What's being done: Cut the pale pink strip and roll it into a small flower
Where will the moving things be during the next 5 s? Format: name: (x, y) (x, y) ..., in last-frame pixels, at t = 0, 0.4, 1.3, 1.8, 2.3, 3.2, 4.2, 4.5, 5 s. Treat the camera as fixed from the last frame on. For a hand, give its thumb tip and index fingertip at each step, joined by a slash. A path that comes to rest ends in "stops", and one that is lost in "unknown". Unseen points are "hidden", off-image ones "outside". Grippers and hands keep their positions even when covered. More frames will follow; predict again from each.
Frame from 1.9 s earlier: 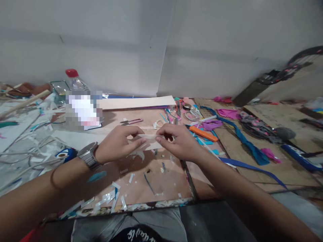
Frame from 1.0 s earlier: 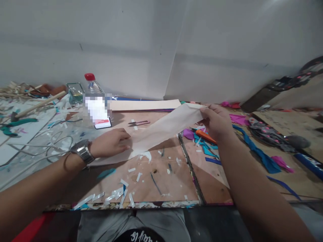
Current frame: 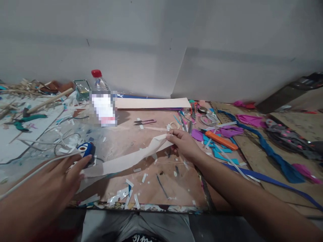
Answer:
pale pink paper strip: (121, 163) (132, 164) (127, 177) (125, 177) (123, 178) (127, 182) stops
left hand: (86, 182)/(99, 160) (122, 162)/(129, 149) (154, 144)/(151, 150) (152, 142)/(147, 148) (150, 144)/(146, 150) (152, 150)/(152, 151) (152, 150)/(150, 156) (153, 150)/(152, 154) (152, 150)/(153, 153)

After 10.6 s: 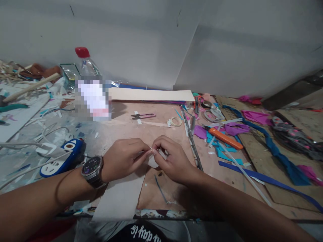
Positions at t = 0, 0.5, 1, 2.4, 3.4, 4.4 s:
pale pink paper strip: (124, 191) (127, 189) stops
left hand: (150, 153)/(149, 154) (149, 152)/(150, 155) (150, 151)/(147, 159) (152, 151)/(148, 158) (152, 154)/(145, 161) (153, 154)/(147, 161)

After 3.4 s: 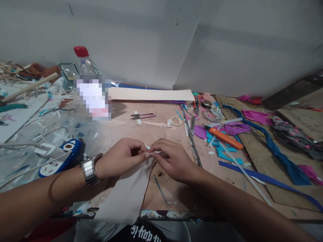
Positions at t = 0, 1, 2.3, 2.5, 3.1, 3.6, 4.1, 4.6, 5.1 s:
pale pink paper strip: (129, 188) (129, 188) (124, 189) (124, 189) (123, 189) (123, 192) (123, 194) (128, 190) (131, 179)
left hand: (152, 155)/(145, 162) (153, 154)/(147, 161) (153, 153)/(144, 161) (152, 154)/(148, 160) (152, 154)/(146, 160) (153, 156)/(146, 163) (149, 157)/(147, 163) (153, 157)/(143, 163) (148, 169)/(142, 171)
right hand: (152, 154)/(149, 154) (153, 153)/(150, 154) (151, 154)/(149, 154) (152, 154)/(149, 155) (152, 154)/(150, 155) (150, 155)/(149, 158) (151, 155)/(149, 159) (153, 150)/(154, 154) (171, 129)/(173, 132)

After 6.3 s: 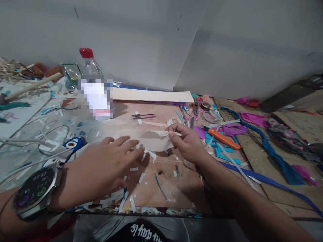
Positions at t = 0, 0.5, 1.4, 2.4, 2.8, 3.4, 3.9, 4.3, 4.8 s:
pale pink paper strip: (132, 136) (135, 137) (117, 144) (103, 146) (102, 145) (103, 139) (100, 142) stops
left hand: (126, 175)/(146, 152) (115, 144)/(132, 128) (148, 154)/(147, 129) (169, 136)/(166, 139) (166, 137)/(163, 140) (152, 130)/(158, 131) (166, 141)/(164, 144) (165, 141)/(164, 143) (168, 143)/(165, 145)
right hand: (168, 133)/(171, 135) (198, 111)/(200, 115) (163, 136)/(166, 139) (170, 136)/(172, 140) (173, 138)/(173, 141) (172, 135)/(174, 138) (168, 141)/(167, 142) (168, 142)/(167, 143) (169, 142)/(171, 146)

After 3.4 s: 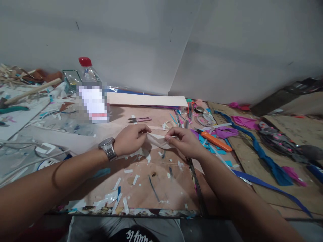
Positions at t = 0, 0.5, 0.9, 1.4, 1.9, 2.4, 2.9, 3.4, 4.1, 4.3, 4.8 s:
pale pink paper strip: (98, 141) (95, 144) (95, 145) (97, 145) (96, 145) (96, 145) (107, 142) (109, 141) (117, 148) stops
left hand: (146, 133)/(152, 133) (159, 142)/(157, 146) (158, 143)/(157, 145) (160, 145)/(158, 147) (156, 143)/(155, 147) (152, 140)/(153, 143) (145, 136)/(149, 135) (145, 136)/(149, 136) (157, 145)/(155, 148) (156, 143)/(155, 147) (155, 143)/(152, 149)
right hand: (165, 137)/(167, 140) (161, 143)/(160, 144) (160, 144)/(160, 145) (162, 144)/(163, 148) (160, 144)/(159, 146) (167, 140)/(170, 142) (178, 138)/(180, 140) (179, 140)/(180, 143) (164, 144)/(166, 147) (165, 146)/(162, 144) (161, 144)/(157, 144)

